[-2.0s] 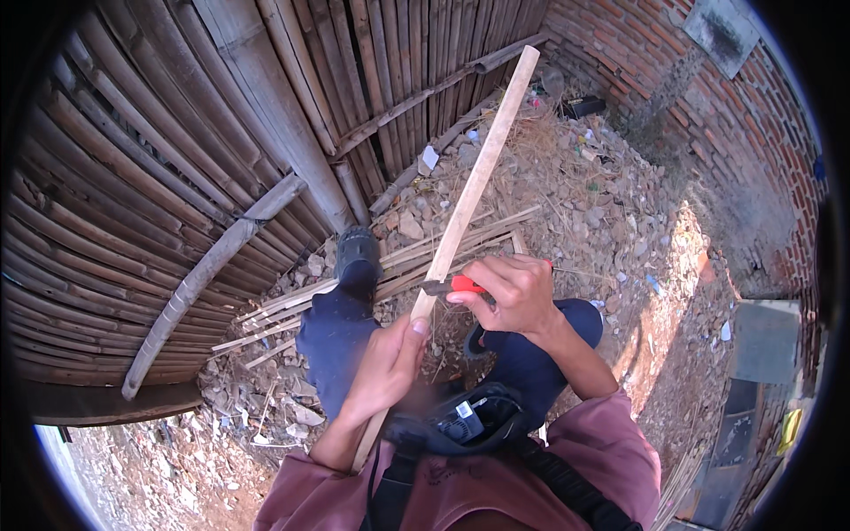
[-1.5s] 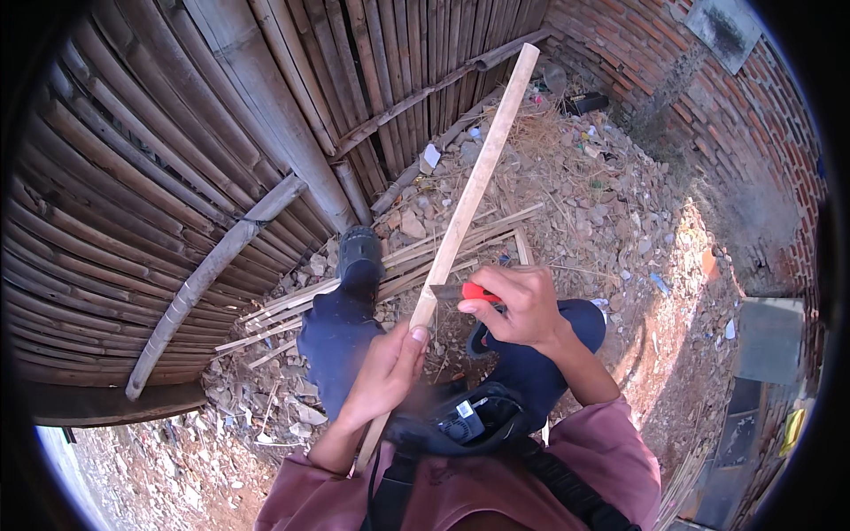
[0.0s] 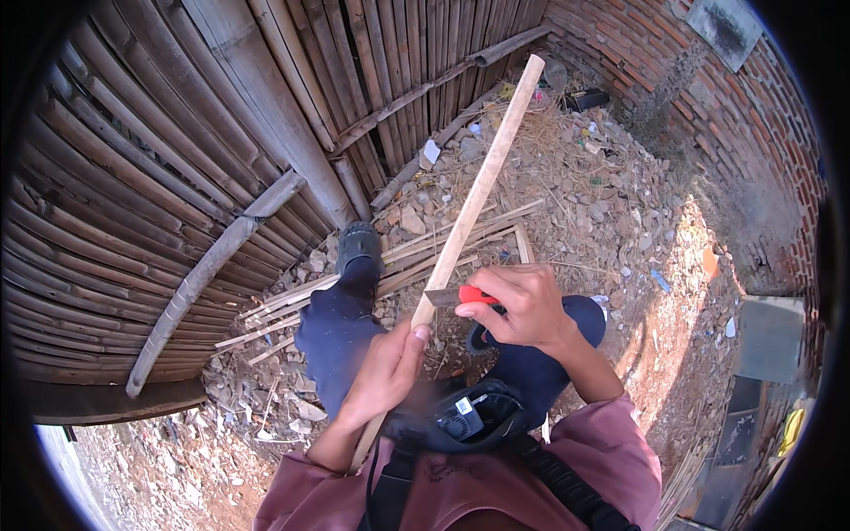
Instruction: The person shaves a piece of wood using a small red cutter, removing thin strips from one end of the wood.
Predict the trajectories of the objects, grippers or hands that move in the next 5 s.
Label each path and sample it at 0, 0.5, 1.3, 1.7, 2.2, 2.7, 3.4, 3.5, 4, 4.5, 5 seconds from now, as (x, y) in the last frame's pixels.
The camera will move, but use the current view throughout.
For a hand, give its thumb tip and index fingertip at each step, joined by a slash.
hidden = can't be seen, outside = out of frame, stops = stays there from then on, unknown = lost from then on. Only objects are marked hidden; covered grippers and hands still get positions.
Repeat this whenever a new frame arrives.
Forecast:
small red cutter: (478, 295) (460, 291) (527, 241) (461, 304) (466, 288) (466, 296) (463, 286) (464, 287) (618, 187) (468, 299) (470, 291)
left hand: (421, 325)/(422, 346) (422, 324)/(422, 319) (415, 328)/(417, 346) (418, 326)/(422, 345) (419, 323)/(421, 340) (424, 324)/(425, 328) (425, 320)/(420, 324) (426, 321)/(420, 324) (420, 343)/(418, 346) (428, 329)/(429, 330) (426, 330)/(429, 328)
right hand: (457, 308)/(479, 290) (438, 304)/(461, 290) (508, 236)/(520, 237) (438, 319)/(461, 303) (443, 300)/(467, 288) (444, 309)/(466, 296) (440, 297)/(462, 283) (441, 297)/(463, 283) (589, 172)/(590, 187) (444, 315)/(464, 296) (445, 305)/(469, 291)

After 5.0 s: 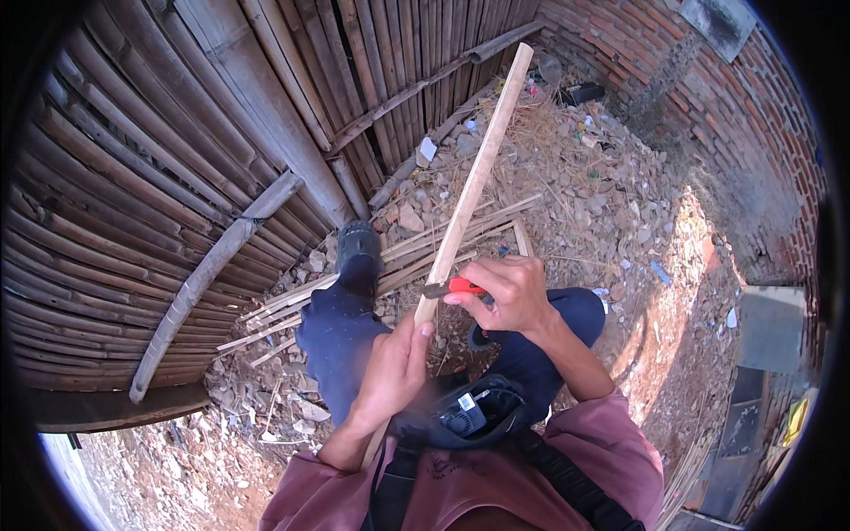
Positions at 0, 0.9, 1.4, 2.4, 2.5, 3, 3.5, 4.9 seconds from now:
long pale wooden strip: (449, 250) (427, 238) (402, 207) (329, 256) (337, 247) (375, 206) (402, 193) (383, 222)
small red cutter: (469, 285) (482, 262) (498, 264) (578, 291) (578, 294) (503, 199) (428, 239) (432, 187)
left hand: (427, 326)/(429, 323) (413, 325)/(414, 347) (396, 289)/(388, 321) (323, 281)/(337, 321) (329, 277)/(348, 316) (361, 258)/(377, 283) (388, 271)/(395, 278) (378, 310)/(382, 320)
right hand: (445, 300)/(468, 286) (479, 267)/(473, 258) (511, 237)/(491, 227) (601, 266)/(580, 240) (600, 270)/(576, 244) (499, 192)/(465, 181) (408, 265)/(421, 231) (407, 200)/(422, 185)

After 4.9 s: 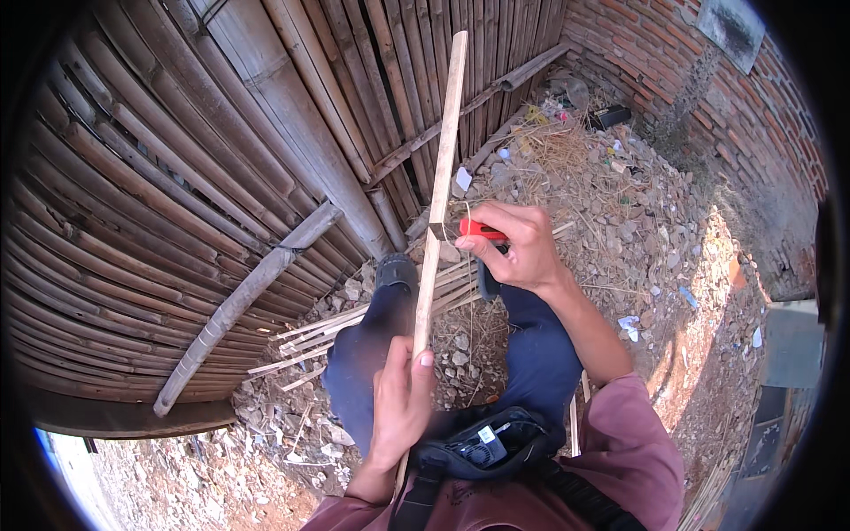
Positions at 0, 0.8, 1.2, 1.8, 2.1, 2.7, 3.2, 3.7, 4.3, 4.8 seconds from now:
long pale wooden strip: (430, 263) (402, 293) (397, 318) (340, 271) (404, 253) (433, 245) (426, 248) (424, 249) stops
small red cutter: (481, 231) (460, 196) (462, 115) (492, 133) (475, 245) (456, 297) (453, 297) (453, 301) (450, 301) (448, 296)
left hand: (425, 349)/(427, 358) (402, 392)/(404, 401) (394, 421)/(397, 429) (365, 367)/(369, 370) (407, 331)/(408, 334) (434, 328)/(432, 327) (421, 323)/(429, 325) (423, 325)/(426, 323) (422, 321)/(416, 334) (422, 321)/(415, 332)
right hand: (456, 244)/(471, 228) (435, 208)/(446, 196) (438, 109)/(446, 114) (487, 133)/(479, 144) (454, 259)/(462, 242) (441, 321)/(450, 291) (438, 322)/(451, 291) (435, 324)/(449, 296) (434, 323)/(449, 296) (429, 308)/(452, 284)

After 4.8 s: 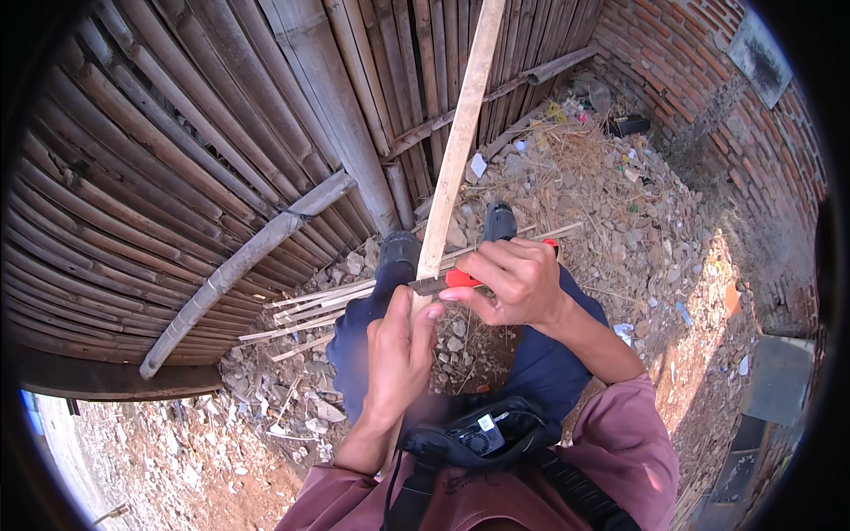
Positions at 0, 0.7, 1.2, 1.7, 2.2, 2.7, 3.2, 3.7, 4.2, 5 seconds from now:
long pale wooden strip: (438, 226) (454, 223) (452, 230) (455, 240) (457, 227) (453, 231) (447, 235) (451, 235) (448, 237) (457, 243)
small red cutter: (466, 277) (488, 276) (472, 289) (535, 195) (482, 283) (473, 287) (476, 273) (477, 280) (476, 277) (530, 240)
left hand: (436, 301)/(425, 312) (452, 316)/(440, 314) (449, 314)/(444, 309) (447, 326)/(440, 330) (440, 318)/(440, 321) (442, 319)/(435, 322) (436, 315)/(434, 320) (436, 317)/(442, 319) (436, 317)/(433, 326) (439, 326)/(440, 339)
right hand: (445, 288)/(471, 266) (466, 295)/(482, 270) (456, 309)/(466, 284) (520, 203)/(536, 201) (460, 303)/(478, 278) (452, 309)/(474, 284) (452, 292)/(477, 269) (456, 300)/(474, 276) (455, 297)/(475, 271) (504, 248)/(517, 236)

